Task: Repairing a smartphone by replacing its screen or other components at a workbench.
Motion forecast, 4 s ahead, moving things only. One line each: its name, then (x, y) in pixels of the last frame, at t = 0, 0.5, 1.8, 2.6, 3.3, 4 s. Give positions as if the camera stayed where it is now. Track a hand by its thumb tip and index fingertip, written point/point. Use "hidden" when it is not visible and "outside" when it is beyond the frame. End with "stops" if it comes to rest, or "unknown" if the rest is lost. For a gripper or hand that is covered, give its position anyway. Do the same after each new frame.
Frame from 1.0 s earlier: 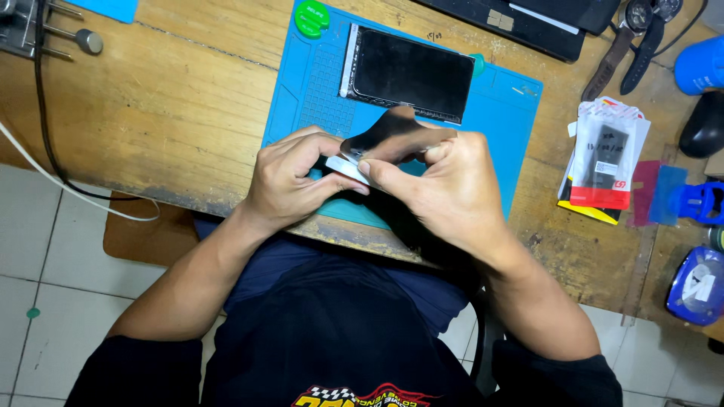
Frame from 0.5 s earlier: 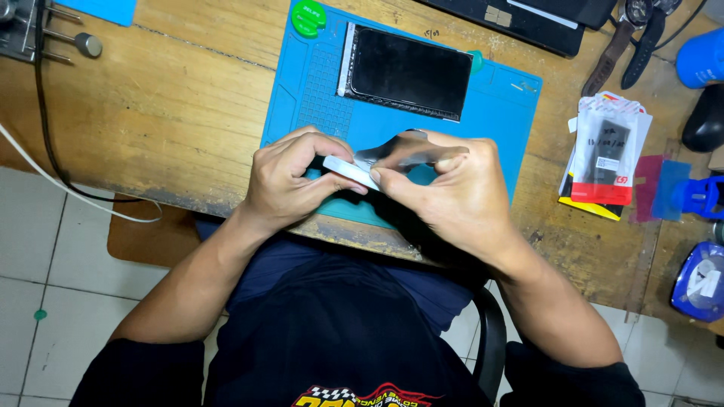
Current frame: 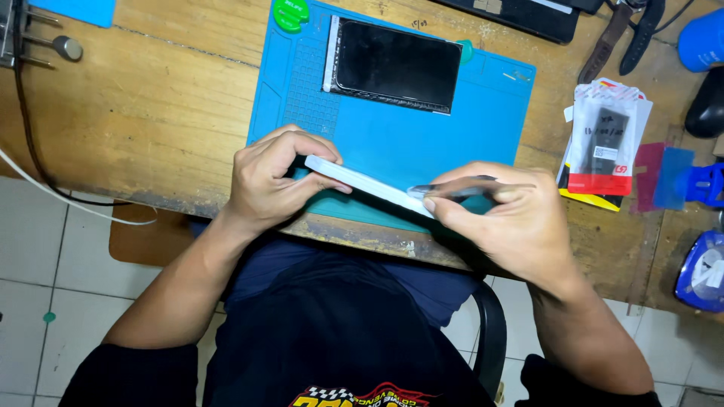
white plastic screen package: (376, 188) (406, 196) (383, 151) (404, 152) stops
thin metal pry tool: (466, 188) (549, 224) (537, 206) stops
left hand: (354, 181)/(333, 162) (352, 179)/(342, 159) (394, 193)/(358, 66) (410, 202)/(385, 63) (411, 199)/(383, 60) (412, 210)/(397, 65)
right hand: (429, 200)/(431, 196) (516, 226)/(523, 225) (404, 217)/(412, 173) (408, 210)/(416, 205) (408, 210)/(414, 208) (412, 218)/(417, 215)

